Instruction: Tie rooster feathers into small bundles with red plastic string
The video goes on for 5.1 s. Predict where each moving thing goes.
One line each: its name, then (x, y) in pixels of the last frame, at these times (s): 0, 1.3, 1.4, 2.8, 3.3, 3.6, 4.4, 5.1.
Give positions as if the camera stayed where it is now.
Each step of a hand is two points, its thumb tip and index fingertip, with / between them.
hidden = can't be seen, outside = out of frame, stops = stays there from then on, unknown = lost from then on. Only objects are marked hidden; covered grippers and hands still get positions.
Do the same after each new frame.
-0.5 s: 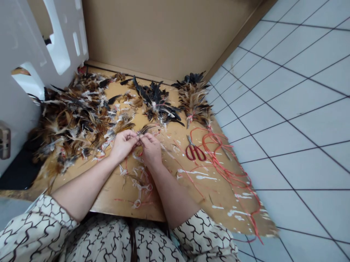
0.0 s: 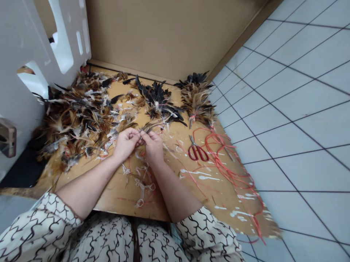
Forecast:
small bunch of brown and dark rooster feathers: (145, 130) (148, 135) (148, 135) (151, 138) (149, 134) (149, 134) (150, 136) (154, 136)
left hand: (145, 133)/(140, 136) (121, 121)/(122, 121) (121, 117)/(122, 117) (145, 143)/(145, 140) (145, 141)/(143, 137) (146, 141)/(142, 139) (145, 142)/(142, 140) (145, 144)/(143, 143)
right hand: (140, 130)/(141, 137) (140, 134)/(140, 135) (141, 134)/(141, 135) (145, 132)/(145, 137) (142, 135)/(146, 141) (142, 135)/(149, 143) (144, 134)/(148, 145) (146, 132)/(148, 139)

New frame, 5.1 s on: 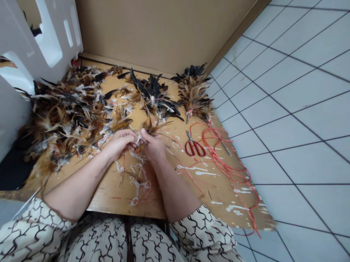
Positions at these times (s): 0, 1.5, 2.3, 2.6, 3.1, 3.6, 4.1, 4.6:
left hand: (138, 140)/(137, 139) (140, 135)/(134, 135) (142, 139)/(136, 139) (145, 143)/(139, 144) (142, 138)/(133, 138) (129, 130)/(127, 135) (132, 131)/(133, 132) (141, 137)/(139, 136)
right hand: (140, 127)/(142, 135) (136, 129)/(139, 137) (136, 130)/(138, 138) (142, 127)/(144, 136) (138, 128)/(141, 136) (134, 130)/(137, 135) (142, 124)/(132, 128) (141, 125)/(127, 125)

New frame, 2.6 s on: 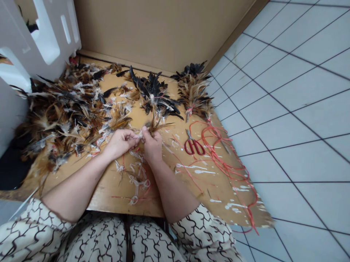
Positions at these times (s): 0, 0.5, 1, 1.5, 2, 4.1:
small bunch of brown and dark rooster feathers: (150, 128) (146, 130) (140, 129) (143, 131) (142, 131) (141, 133)
left hand: (144, 141)/(138, 143) (142, 137)/(133, 136) (129, 129)/(126, 134) (132, 130)/(132, 131) (141, 136)/(138, 135) (140, 136)/(137, 141)
right hand: (142, 125)/(143, 134) (137, 127)/(141, 135) (133, 128)/(136, 134) (142, 122)/(132, 126) (140, 123)/(127, 123) unknown

